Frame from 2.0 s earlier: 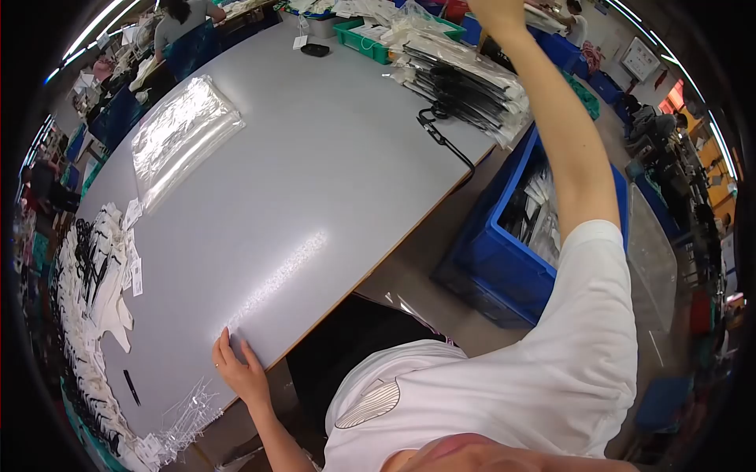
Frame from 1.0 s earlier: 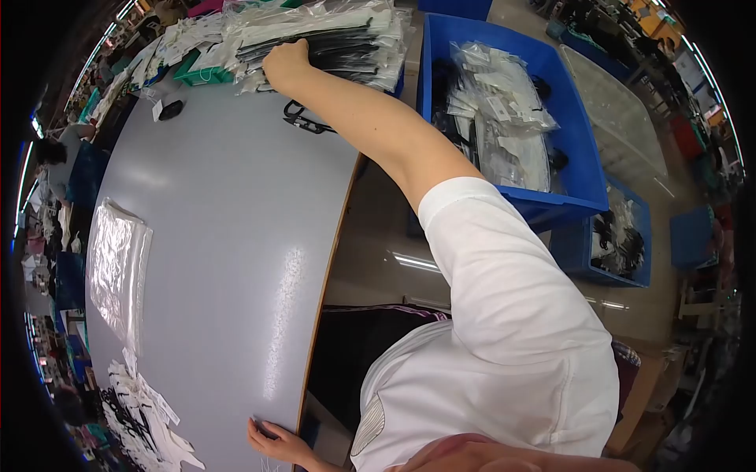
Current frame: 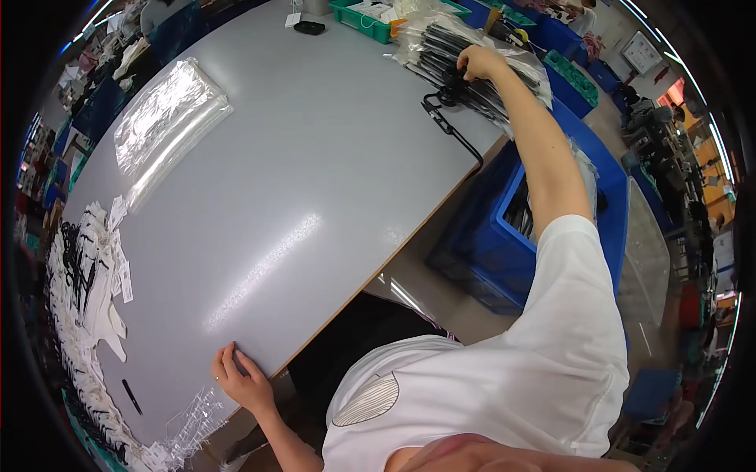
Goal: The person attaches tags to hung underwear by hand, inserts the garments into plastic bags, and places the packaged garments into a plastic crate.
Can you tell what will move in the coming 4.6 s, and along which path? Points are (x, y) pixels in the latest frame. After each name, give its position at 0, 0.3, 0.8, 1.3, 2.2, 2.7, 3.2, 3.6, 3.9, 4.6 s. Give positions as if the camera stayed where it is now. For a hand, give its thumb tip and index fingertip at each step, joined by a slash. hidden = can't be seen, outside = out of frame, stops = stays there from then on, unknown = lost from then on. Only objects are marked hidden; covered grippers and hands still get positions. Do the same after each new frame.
bundle of bagged white underwear on black hangers: (478, 66) (541, 61) (602, 226) (599, 223) (588, 260) stops
bundle of bagged white underwear on black hangers: (463, 91) (463, 91) (463, 91) (463, 91) (463, 91) (463, 91) (463, 91) (463, 91) (470, 73) (480, 79)
left hand: (225, 350)/(220, 339) (228, 350)/(223, 339) (254, 374)/(254, 362) (328, 345)/(341, 334) (322, 303)/(330, 291) (303, 296)/(305, 282) unknown
right hand: (458, 77)/(446, 64) (552, 64)/(537, 41) (640, 189)/(622, 168) (638, 212)/(627, 197) (551, 193)/(553, 193) (427, 73)/(437, 64) (423, 72)/(430, 69) (429, 98)/(431, 90) (444, 92)/(442, 84) (478, 86)/(471, 72)

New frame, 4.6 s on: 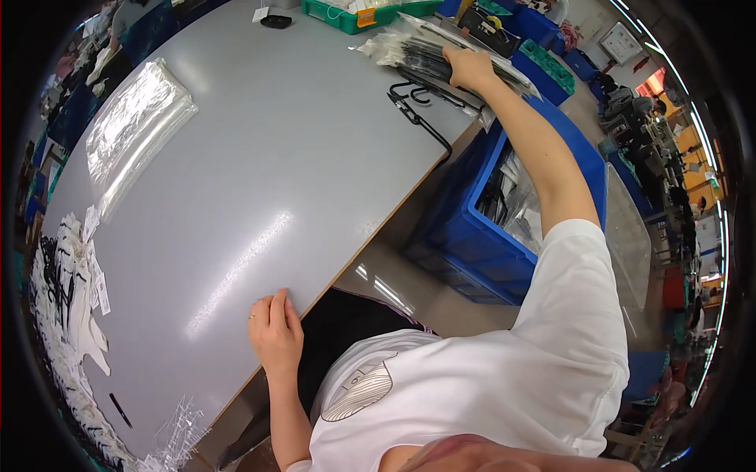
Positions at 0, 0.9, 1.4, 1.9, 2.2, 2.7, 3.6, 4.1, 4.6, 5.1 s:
bundle of bagged white underwear on black hangers: (449, 65) (455, 77) (482, 58) (566, 158) (557, 178) (562, 166) (570, 152) (559, 183) (537, 190) (524, 205)
left hand: (273, 297)/(274, 286) (277, 301)/(278, 289) (274, 299)/(275, 285) (280, 302)/(282, 288) (282, 301)/(282, 287) (285, 298)/(286, 285) (286, 299)/(286, 286) (284, 296)/(285, 282) (288, 293)/(291, 278) (292, 291)/(294, 275)
right hand: (446, 72)/(440, 58) (449, 66)/(448, 58) (572, 34)/(574, 32) (667, 96)/(662, 82) (652, 146)/(647, 136) (662, 144)/(661, 145) (674, 155)/(672, 145) (637, 141)/(632, 127) (608, 209)/(608, 189) (517, 210)/(523, 191)

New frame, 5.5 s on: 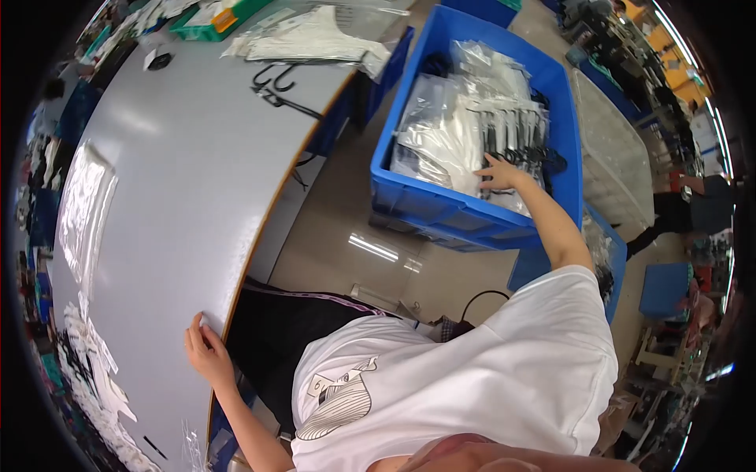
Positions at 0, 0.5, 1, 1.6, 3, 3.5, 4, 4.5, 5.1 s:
thin bunch of bagged white underwear on two hangers: (317, 39) (302, 28) (306, 25) (307, 20) (518, 84) (515, 46) (169, 178) (66, 263) (198, 228)
left hand: (193, 319)/(191, 305) (189, 326)/(183, 312) (192, 326)/(185, 311) (192, 324)/(185, 309) (190, 322)/(186, 304) (197, 272)/(186, 245) (52, 295)/(46, 241) (73, 347)/(54, 342) (208, 339)/(190, 322)
right hand: (467, 186)/(466, 169) (304, 44)/(305, 52) (292, 51)/(295, 47) (311, 33)/(312, 28) (536, 80)/(535, 81) (554, 68)/(551, 58) (274, 3)/outside (64, 145)/(75, 140) (242, 204)/(240, 202)

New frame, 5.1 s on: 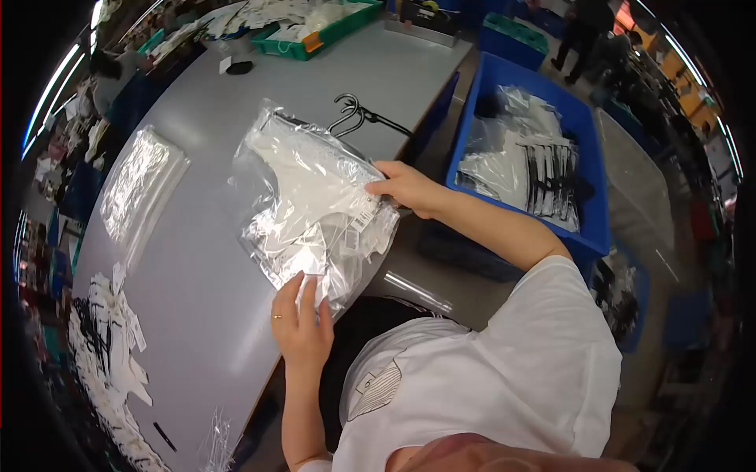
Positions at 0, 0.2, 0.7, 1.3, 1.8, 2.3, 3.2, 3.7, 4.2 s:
thin bunch of bagged white underwear on two hangers: (317, 201) (396, 114) (537, 91) (512, 109) hidden hidden (477, 215) stops
left hand: (307, 300)/(302, 275) (300, 283)/(295, 259) (326, 255)/(320, 229) (307, 258)/(297, 239) (263, 418)/(224, 416) outside unknown
right hand: (359, 188)/(355, 188) (459, 128)/(451, 115) (562, 116)/(562, 113) (517, 105)/(518, 97) (402, 296)/(326, 313) unknown

